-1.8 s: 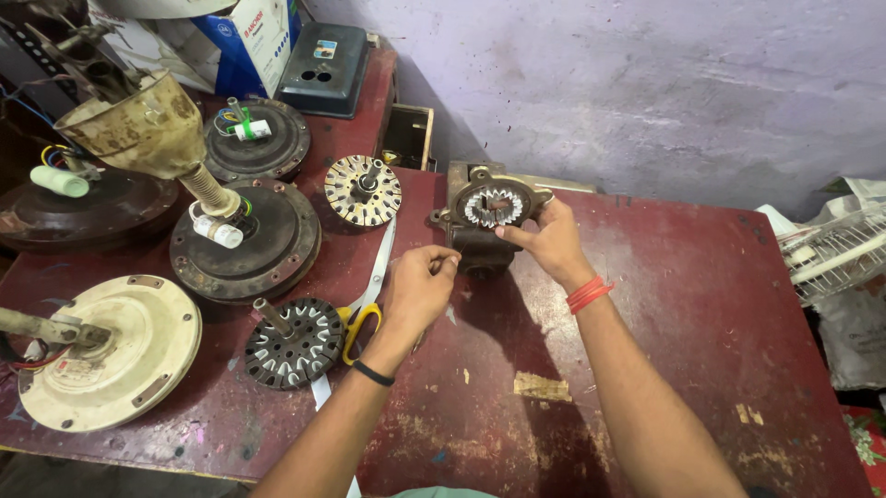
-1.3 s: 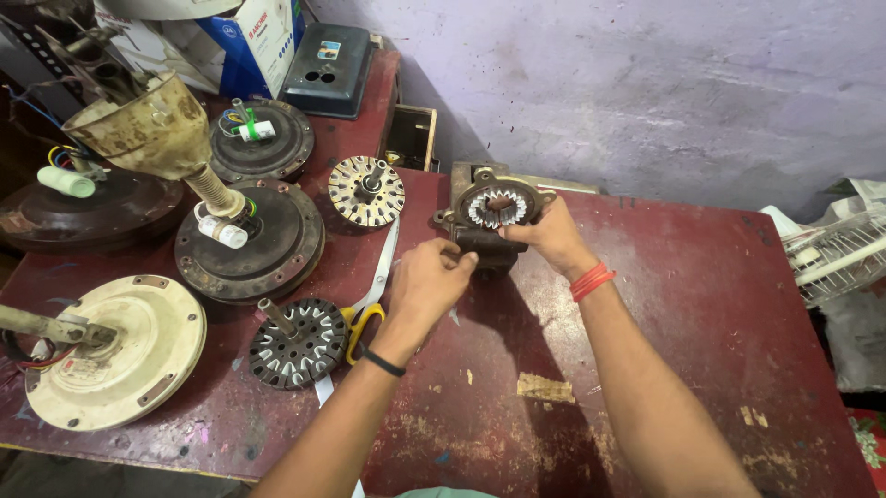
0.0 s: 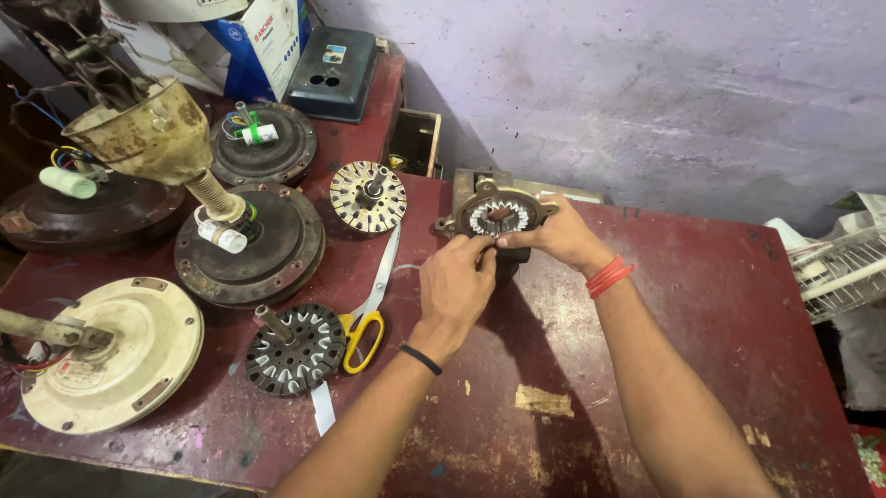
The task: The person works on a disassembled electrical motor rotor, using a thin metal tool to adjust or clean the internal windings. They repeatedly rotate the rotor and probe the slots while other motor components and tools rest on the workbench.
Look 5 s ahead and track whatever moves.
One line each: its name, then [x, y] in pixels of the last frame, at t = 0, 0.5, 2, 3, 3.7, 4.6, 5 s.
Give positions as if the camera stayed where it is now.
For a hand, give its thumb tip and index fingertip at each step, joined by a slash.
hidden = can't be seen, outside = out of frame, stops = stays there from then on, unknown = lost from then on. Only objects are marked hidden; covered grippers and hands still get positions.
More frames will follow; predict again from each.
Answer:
left hand: [493, 249]/[492, 241] [496, 242]/[494, 235] [489, 238]/[482, 229] [493, 242]/[495, 232] [441, 224]/[441, 213] [487, 215]/[485, 209] [489, 213]/[484, 211]
right hand: [502, 245]/[496, 218] [527, 237]/[508, 195] [493, 212]/[482, 212] [486, 200]/[487, 196] [520, 261]/[524, 259] [482, 249]/[488, 247] [500, 242]/[503, 241]

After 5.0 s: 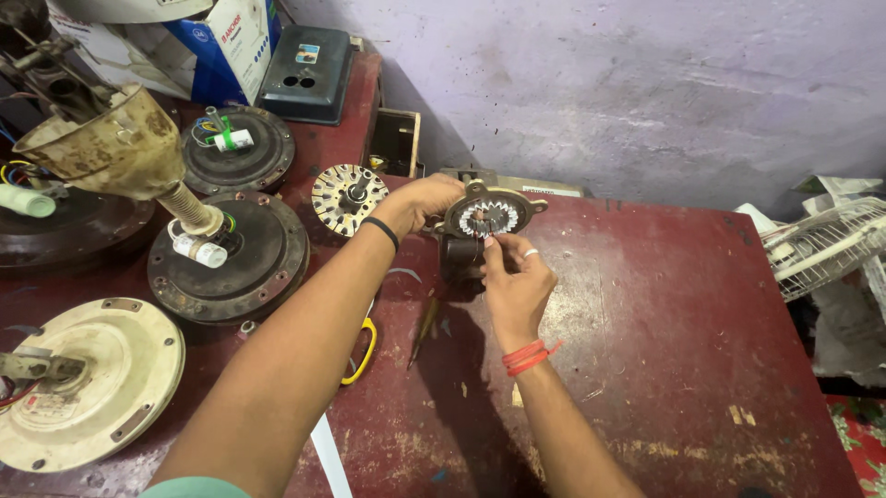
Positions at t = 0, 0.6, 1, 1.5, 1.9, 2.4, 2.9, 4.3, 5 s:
left hand: [475, 210]/[470, 208] [477, 205]/[469, 209] [444, 207]/[466, 183] [484, 245]/[479, 207] [479, 241]/[478, 206] [481, 236]/[478, 205] [475, 238]/[478, 204] [483, 245]/[481, 217] [478, 243]/[485, 218]
right hand: [490, 240]/[492, 239] [488, 240]/[493, 244] [489, 243]/[494, 245] [496, 252]/[501, 246] [489, 242]/[521, 195] [487, 238]/[484, 215] [487, 237]/[485, 215] [464, 297]/[478, 277] [447, 271]/[451, 271]

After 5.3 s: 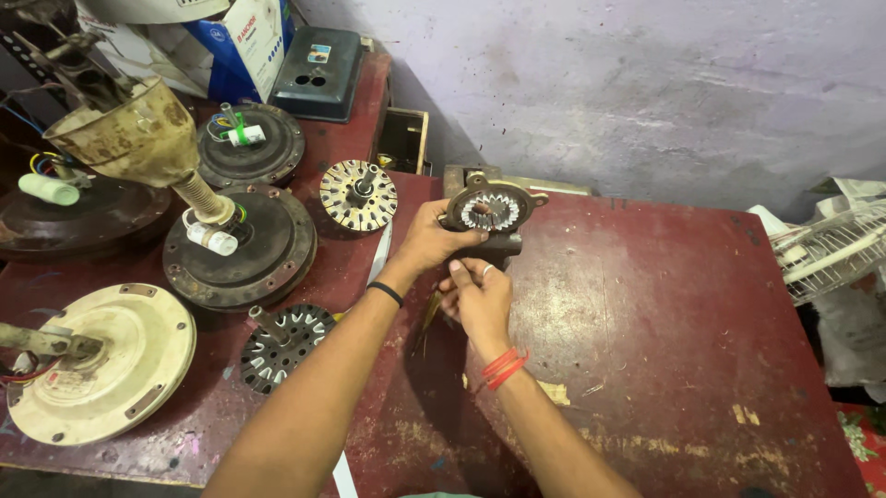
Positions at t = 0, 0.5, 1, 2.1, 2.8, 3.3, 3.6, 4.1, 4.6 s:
thin copper wire: [458, 259] [477, 270] hidden hidden hidden hidden hidden hidden hidden
right hand: [456, 263]/[449, 267] [487, 354]/[482, 359] [554, 448]/[522, 427] [490, 276]/[486, 263] [511, 334]/[510, 308] [508, 280]/[498, 248] [476, 263]/[474, 250] [505, 237]/[508, 230] [488, 229]/[494, 224]

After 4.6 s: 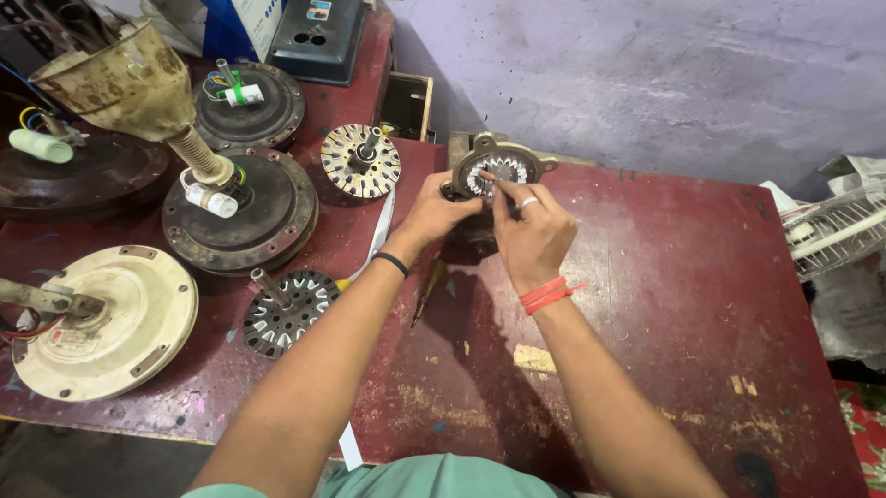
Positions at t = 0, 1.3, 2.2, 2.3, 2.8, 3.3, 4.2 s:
left hand: [485, 202]/[492, 180] [461, 203]/[484, 172] [458, 136]/[459, 149] [459, 137]/[459, 150] [449, 152]/[469, 166] [465, 196]/[488, 175] [487, 196]/[490, 174]
right hand: [496, 190]/[502, 185] [490, 189]/[494, 191] [482, 205]/[486, 199] [483, 202]/[488, 196] [483, 201]/[489, 194] [493, 208]/[500, 200] [497, 192]/[512, 196]

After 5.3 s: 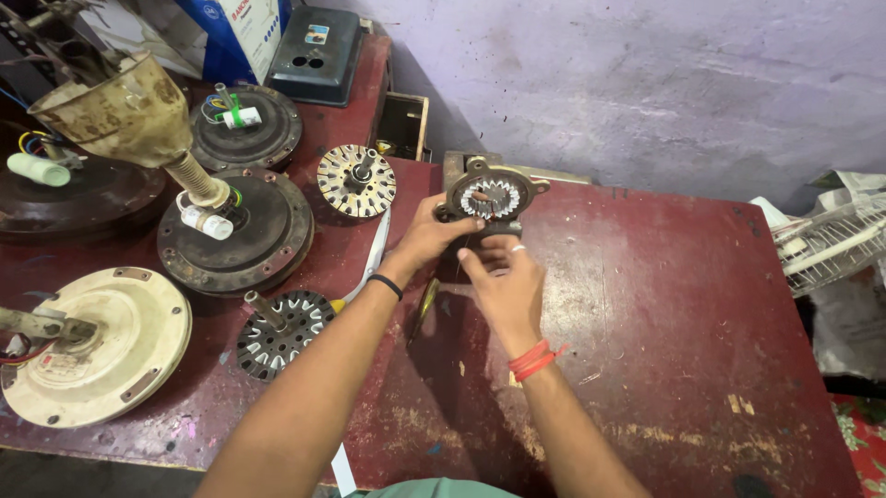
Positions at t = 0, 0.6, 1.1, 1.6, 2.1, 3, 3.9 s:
left hand: [479, 225]/[484, 202] [481, 224]/[484, 203] [482, 222]/[485, 203] [482, 223]/[484, 204] [477, 219]/[479, 201] [480, 224]/[476, 204] [466, 264]/[454, 261]
right hand: [466, 254]/[485, 246] [506, 218]/[530, 211] [490, 212]/[527, 185] [490, 218]/[522, 185] [491, 215]/[510, 180] [489, 221]/[507, 182] [513, 224]/[537, 195]

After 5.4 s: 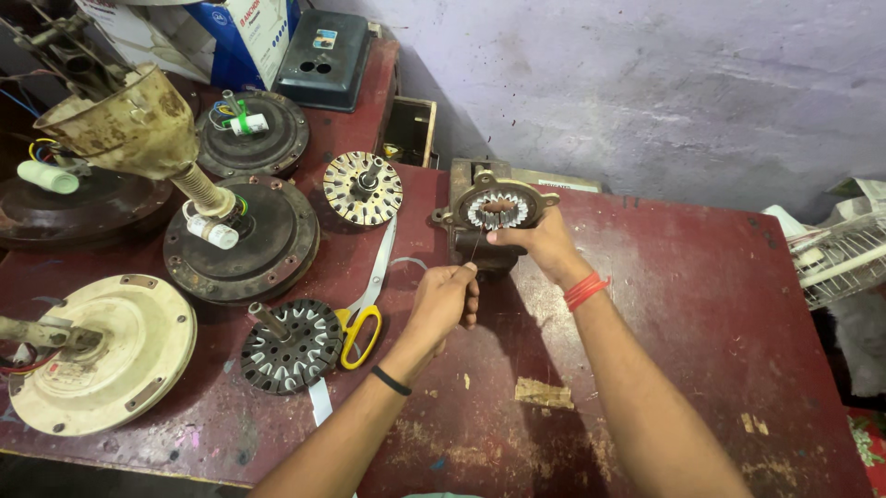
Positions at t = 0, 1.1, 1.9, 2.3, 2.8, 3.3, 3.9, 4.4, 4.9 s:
left hand: [470, 263]/[472, 293] [459, 361]/[447, 372] [487, 233]/[486, 195] [488, 234]/[490, 205] stops
right hand: [490, 240]/[492, 202] [490, 255]/[494, 202] [470, 279]/[467, 261] [466, 280]/[473, 273] [478, 367]/[481, 351] [479, 269]/[469, 262] [506, 251]/[509, 229] [493, 242]/[489, 212] [506, 249]/[508, 240]

